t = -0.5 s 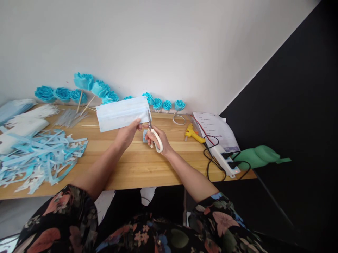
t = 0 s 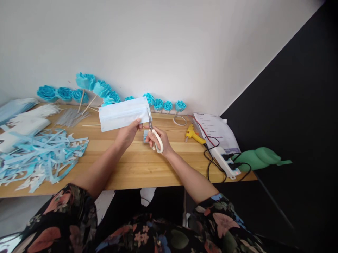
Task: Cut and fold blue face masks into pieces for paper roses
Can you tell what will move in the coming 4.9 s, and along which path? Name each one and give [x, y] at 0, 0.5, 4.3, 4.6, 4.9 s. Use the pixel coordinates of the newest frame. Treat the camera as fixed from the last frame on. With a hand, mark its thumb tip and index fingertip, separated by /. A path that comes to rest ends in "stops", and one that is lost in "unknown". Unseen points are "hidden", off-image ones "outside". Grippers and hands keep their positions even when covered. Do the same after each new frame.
light blue face mask: [124, 114] [125, 114] [130, 115] stops
right hand: [146, 132]/[143, 128] [149, 131]/[143, 128] [150, 129]/[150, 132] stops

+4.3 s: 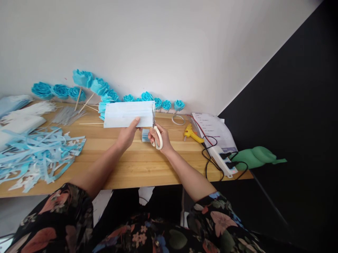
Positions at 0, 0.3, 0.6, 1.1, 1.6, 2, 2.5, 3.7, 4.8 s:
light blue face mask: [129, 114] [128, 114] [130, 115] [131, 115] [130, 115] [131, 115] [133, 116] [123, 110] [121, 103]
white-handled scissors: [156, 130] [155, 130] [157, 129] [157, 129] [157, 129] [157, 128] [158, 129] [149, 133] [149, 134]
left hand: [140, 117]/[138, 121] [140, 119]/[136, 121] [142, 120]/[138, 125] [142, 121]/[139, 126] [143, 121]/[139, 125] [143, 121]/[139, 125] [144, 122]/[140, 125] [127, 109]/[126, 108] [132, 111]/[126, 104]
right hand: [149, 128]/[149, 131] [149, 127]/[148, 130] [150, 126]/[149, 128] [151, 126]/[150, 129] [150, 126]/[150, 130] [152, 126]/[148, 127] [153, 125]/[151, 128] [142, 132]/[139, 129] [140, 135]/[139, 129]

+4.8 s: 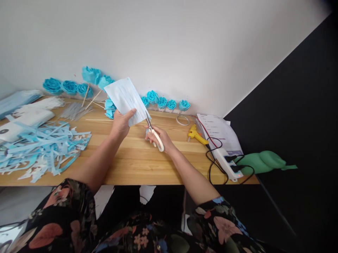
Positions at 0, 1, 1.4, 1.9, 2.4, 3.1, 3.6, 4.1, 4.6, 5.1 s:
light blue face mask: [127, 100] [129, 101] [128, 101] [129, 102] [129, 102] [130, 104] [134, 105] stops
left hand: [138, 109]/[131, 102] [139, 111]/[134, 104] [139, 111]/[134, 104] [139, 111]/[134, 104] [139, 111]/[134, 104] [140, 112]/[135, 104] [144, 115]/[138, 106] stops

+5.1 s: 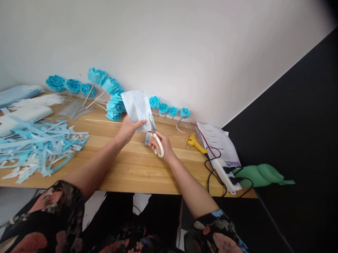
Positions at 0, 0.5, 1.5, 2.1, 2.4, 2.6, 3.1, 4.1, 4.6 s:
light blue face mask: [137, 110] [137, 109] [141, 112] [142, 113] [142, 113] [142, 113] [142, 113] [140, 115] [143, 118]
left hand: [148, 120]/[142, 110] [147, 120]/[141, 110] [149, 122]/[142, 112] [149, 122]/[143, 114] [150, 122]/[144, 114] [149, 122]/[143, 114] [150, 122]/[143, 114] [149, 121]/[144, 115] [151, 123]/[145, 117]

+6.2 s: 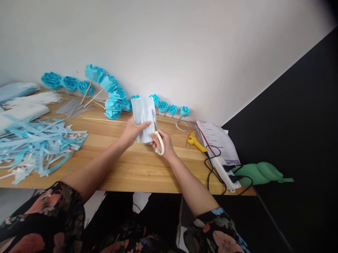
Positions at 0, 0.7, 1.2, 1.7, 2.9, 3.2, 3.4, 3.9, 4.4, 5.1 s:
light blue face mask: [144, 119] [142, 122] [144, 125] [145, 126] [143, 130] [143, 131] stops

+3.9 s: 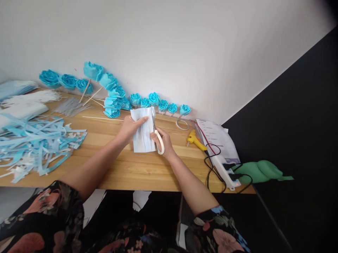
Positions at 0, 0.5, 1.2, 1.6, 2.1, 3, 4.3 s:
light blue face mask: [144, 129] [144, 129] [144, 132] [144, 132] [144, 132] [150, 125] [147, 116]
white-handled scissors: [157, 134] [156, 133] [158, 132] [158, 132] [158, 132] [164, 130] [164, 130]
left hand: [149, 117]/[145, 117] [150, 117]/[145, 117] [152, 119]/[147, 120] [151, 120]/[148, 120] [151, 120]/[147, 121] [154, 126]/[151, 120] [138, 108]/[136, 111]
right hand: [149, 133]/[147, 132] [149, 133]/[149, 134] [150, 131]/[148, 129] [151, 131]/[150, 133] [148, 132]/[152, 135] [155, 126]/[157, 131] [155, 128]/[157, 128]

